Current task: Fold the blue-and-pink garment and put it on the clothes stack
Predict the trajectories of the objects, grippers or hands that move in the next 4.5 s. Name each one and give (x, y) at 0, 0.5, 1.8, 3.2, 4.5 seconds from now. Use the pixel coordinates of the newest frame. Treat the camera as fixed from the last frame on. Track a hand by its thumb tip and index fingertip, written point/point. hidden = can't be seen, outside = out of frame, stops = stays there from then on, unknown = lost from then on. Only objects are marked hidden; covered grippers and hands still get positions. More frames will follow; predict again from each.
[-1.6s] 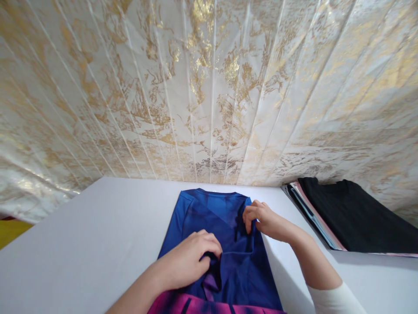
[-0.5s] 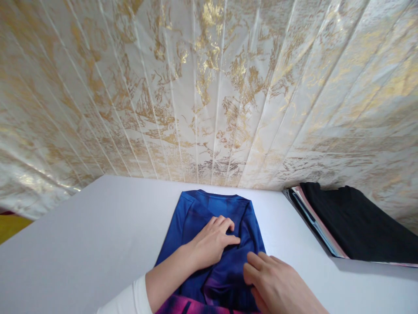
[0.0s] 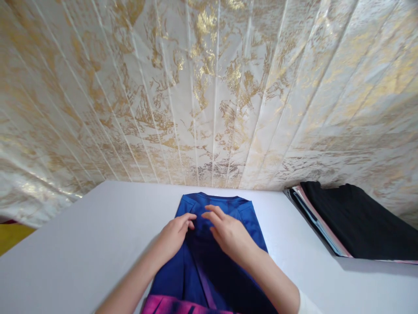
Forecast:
left hand: (189, 220)/(199, 220) (196, 230)/(197, 226) (209, 264)/(204, 230) (238, 270)/(240, 239) (236, 254)/(241, 230)
right hand: (215, 227)/(201, 218) (237, 219)/(235, 205) (218, 252)/(218, 223) (234, 216)/(237, 201) (259, 200)/(254, 193)

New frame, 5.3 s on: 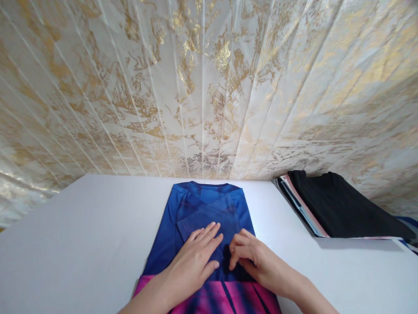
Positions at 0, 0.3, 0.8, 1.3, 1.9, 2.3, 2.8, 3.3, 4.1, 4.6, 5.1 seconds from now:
blue-and-pink garment: (207, 255) (208, 254) (207, 254) (208, 255) (206, 255) (206, 256) (207, 255) (206, 250) (206, 242) stops
left hand: (211, 262)/(224, 237) (209, 274)/(222, 240) (210, 270)/(226, 260) (211, 292)/(221, 284) (210, 284)/(214, 247) outside/(229, 273) outside/(237, 279) (230, 286)/(241, 267) (255, 280)/(250, 240) (261, 278)/(251, 235) (262, 272)/(251, 234)
right hand: (240, 257)/(231, 273) (239, 269)/(236, 284) (247, 266)/(236, 274) (242, 267)/(238, 278) (236, 266)/(219, 235) (238, 270)/(231, 224) (237, 245)/(233, 218) (235, 230)/(233, 211) (243, 185)/(240, 185) (235, 182)/(235, 186) (230, 182)/(230, 185)

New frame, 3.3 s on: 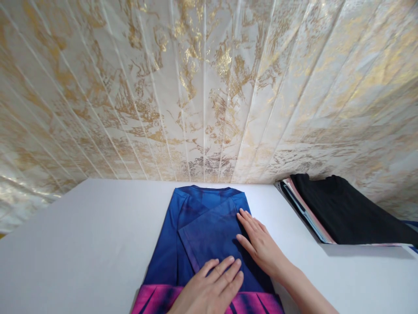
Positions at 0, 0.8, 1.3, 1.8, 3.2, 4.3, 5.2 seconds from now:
blue-and-pink garment: (208, 257) (208, 249) (205, 246) (206, 246) (206, 244) (207, 240) (208, 248)
left hand: (233, 296)/(245, 276) (260, 290)/(254, 247) (266, 288)/(254, 241) (267, 281)/(254, 240) (176, 206)/(173, 188) (179, 212)/(183, 198) (194, 222)/(193, 200)
right hand: (238, 236)/(235, 216) (245, 189)/(241, 189) (237, 186)/(236, 190) (231, 186)/(232, 189) (212, 218)/(214, 199) (228, 204)/(227, 191) (236, 203)/(236, 188)

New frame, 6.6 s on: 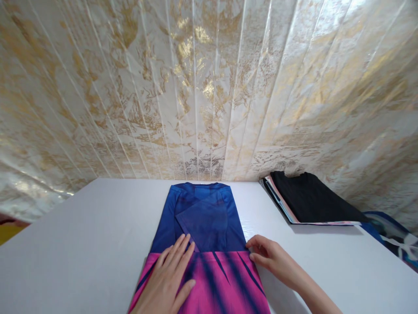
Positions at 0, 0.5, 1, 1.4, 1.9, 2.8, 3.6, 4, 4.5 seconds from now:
left hand: (193, 278)/(197, 246) (216, 249)/(220, 252) (212, 246)/(217, 254) (218, 252)/(219, 258) (215, 250)/(216, 258) (217, 257)/(214, 257) (188, 256)/(196, 246) (147, 264)/(140, 270) (143, 268)/(147, 269)
right hand: (253, 257)/(247, 251) (256, 272)/(250, 276) (251, 267)/(258, 274) (250, 256)/(245, 256) (248, 257)/(247, 259) (246, 250)/(248, 255) (247, 249)/(241, 247) (208, 253)/(199, 255) (158, 262)/(148, 254)

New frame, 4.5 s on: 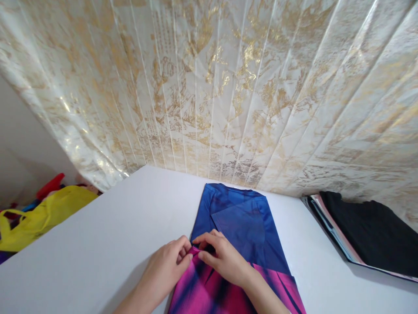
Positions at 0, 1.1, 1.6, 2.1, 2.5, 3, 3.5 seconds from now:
blue-and-pink garment: (235, 258) (236, 262) (237, 260) (237, 261) (237, 261) (242, 264) (243, 273)
left hand: (187, 255)/(191, 257) (184, 252)/(191, 246) (203, 301)/(205, 273) (208, 309)/(209, 270) (214, 307)/(218, 267) outside/(229, 267) (222, 305)/(229, 266)
right hand: (201, 254)/(193, 244) (199, 258)/(197, 246) (207, 256)/(200, 244) (209, 246)/(206, 243) (238, 244)/(227, 230) outside/(244, 269) outside/(245, 271)

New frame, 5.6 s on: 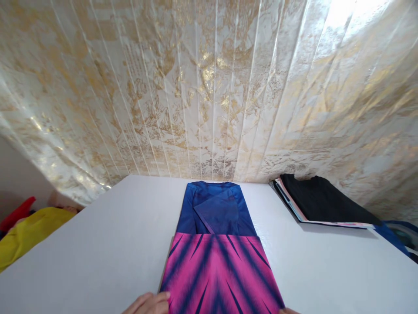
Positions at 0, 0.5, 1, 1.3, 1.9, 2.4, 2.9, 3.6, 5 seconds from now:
blue-and-pink garment: hidden hidden (218, 233) (216, 210) (216, 208) (214, 207) (215, 207) stops

